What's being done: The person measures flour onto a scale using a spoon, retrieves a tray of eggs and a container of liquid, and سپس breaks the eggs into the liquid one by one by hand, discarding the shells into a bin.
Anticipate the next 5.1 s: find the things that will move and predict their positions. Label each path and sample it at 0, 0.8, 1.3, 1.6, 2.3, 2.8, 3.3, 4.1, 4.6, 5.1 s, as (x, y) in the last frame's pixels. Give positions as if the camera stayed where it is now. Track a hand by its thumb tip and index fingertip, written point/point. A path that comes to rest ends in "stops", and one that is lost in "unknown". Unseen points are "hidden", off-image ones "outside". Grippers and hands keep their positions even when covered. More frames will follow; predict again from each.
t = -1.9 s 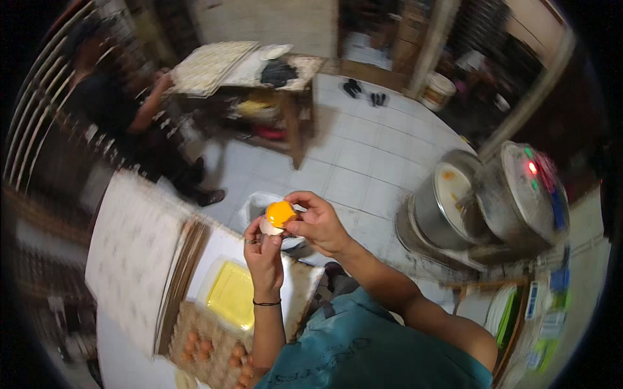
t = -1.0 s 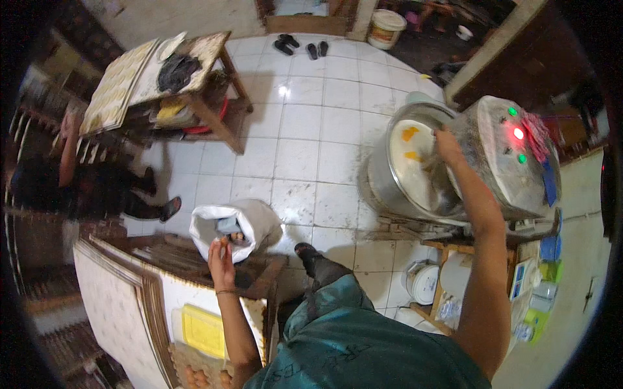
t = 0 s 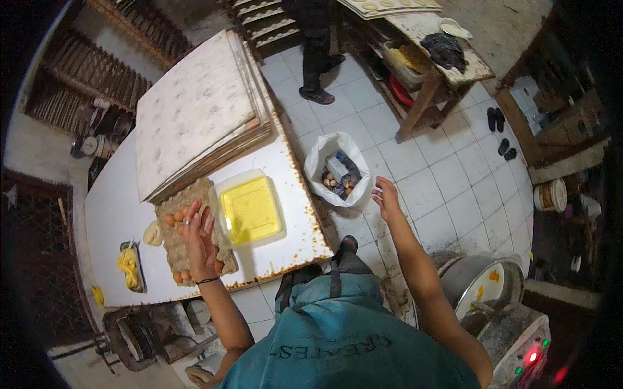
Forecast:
brown egg: hidden hidden (183, 201) (226, 195) (263, 193) (255, 196) (253, 198) (267, 198) (279, 201) (264, 199)
brown egg: hidden (177, 217) (161, 223) (196, 214) (240, 204) (237, 203) (238, 205) (238, 202) (224, 204) (179, 212)
left hand: (196, 214)/(196, 202) (181, 221)/(179, 211) (168, 220)/(166, 216) (196, 203)/(201, 205) (232, 192)/(243, 194) (235, 190)/(241, 193) (234, 192)/(241, 195) (238, 191)/(243, 191) (224, 197)/(230, 196) (184, 210)/(178, 206)
right hand: (378, 182)/(376, 178) (190, 216)/(185, 209) (185, 201)/(185, 193) (227, 190)/(228, 183) (270, 184)/(262, 183) (263, 188)/(260, 187) (260, 188)/(255, 191) (274, 186)/(267, 193) (287, 188)/(278, 197) (265, 196)/(262, 195)

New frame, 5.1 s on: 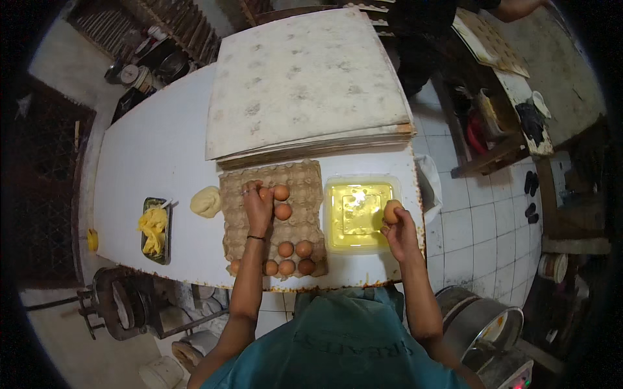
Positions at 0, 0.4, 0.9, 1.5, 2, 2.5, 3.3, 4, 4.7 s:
brown egg: (392, 211) (374, 213) (370, 214) (372, 214) (372, 211) (377, 208) (380, 209) (397, 204) (393, 204)
eggshell half: hidden hidden hidden hidden hidden hidden (367, 208) (352, 201) (370, 209)
left hand: (269, 191)/(261, 184) (368, 216)/(369, 204) (368, 220)/(367, 206) (365, 218)/(370, 205) (363, 213)/(371, 202) (364, 210)/(372, 198) (365, 212)/(370, 196) (354, 212)/(363, 199) (370, 227)/(370, 198)
right hand: (396, 208)/(388, 206) (373, 227)/(379, 203) (376, 222)/(375, 203) (375, 218)/(373, 204) (379, 211)/(378, 200) (392, 205)/(387, 194) (396, 211)/(391, 197) (407, 206)/(402, 191) (404, 207)/(398, 191)

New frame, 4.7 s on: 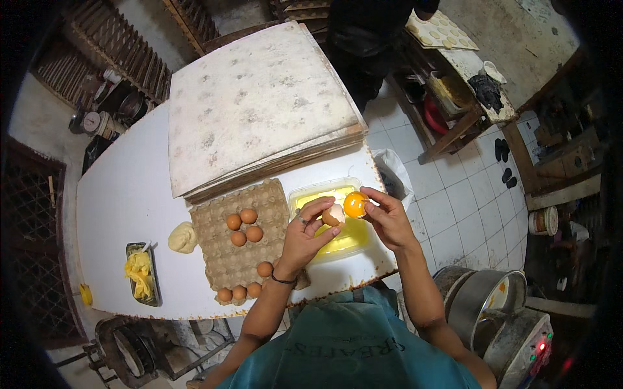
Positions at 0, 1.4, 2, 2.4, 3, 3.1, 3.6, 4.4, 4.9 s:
brown egg: (355, 205) (349, 207) (345, 212) (347, 209) (371, 198) (385, 197) (519, 247) (525, 303) (432, 222)
eggshell half: (333, 215) (325, 221) (324, 222) (313, 220) (329, 215) (347, 215) (456, 232) (410, 189) hidden
left hand: (337, 231)/(331, 203) (328, 237)/(319, 206) (332, 235)/(324, 205) (320, 231)/(314, 207) (332, 227)/(327, 206) (349, 226)/(344, 206) (455, 239)/(455, 222) (409, 189)/(398, 179) (380, 175)/(367, 161)
right hand: (367, 205)/(358, 191) (359, 213)/(353, 197) (355, 215)/(350, 198) (358, 209)/(351, 193) (385, 198)/(374, 181) (402, 198)/(389, 180) (525, 256)/(525, 242) (526, 301)/(528, 298) (445, 223)/(441, 217)

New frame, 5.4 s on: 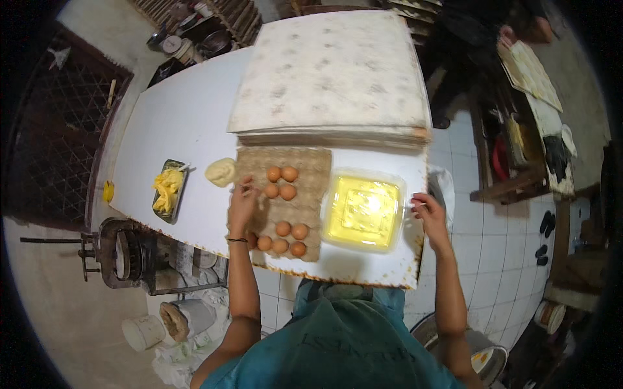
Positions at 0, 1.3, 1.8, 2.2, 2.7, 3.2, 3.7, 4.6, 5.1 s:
brown egg: (274, 174) (324, 174) (389, 195) (391, 198) (386, 202) (315, 169) (272, 169) (277, 172) (277, 172)
brown egg: (272, 191) (289, 194) (356, 198) (362, 201) (360, 202) (367, 202) (373, 202) (373, 212) (371, 211)
left hand: (262, 189)/(257, 177) (290, 183)/(292, 181) (355, 179)/(357, 184) (353, 184)/(365, 187) (351, 186)/(364, 192) (371, 194)/(379, 193) (377, 203)/(375, 195) (367, 213)/(372, 204) (363, 208)/(370, 200)
right hand: (417, 204)/(415, 197) (331, 165)/(325, 164) (382, 191)/(387, 184) (393, 190)/(394, 187) (385, 195)/(387, 192) (309, 178)/(317, 159) (279, 176)/(279, 161) (372, 218)/(373, 202) (374, 216)/(375, 200)

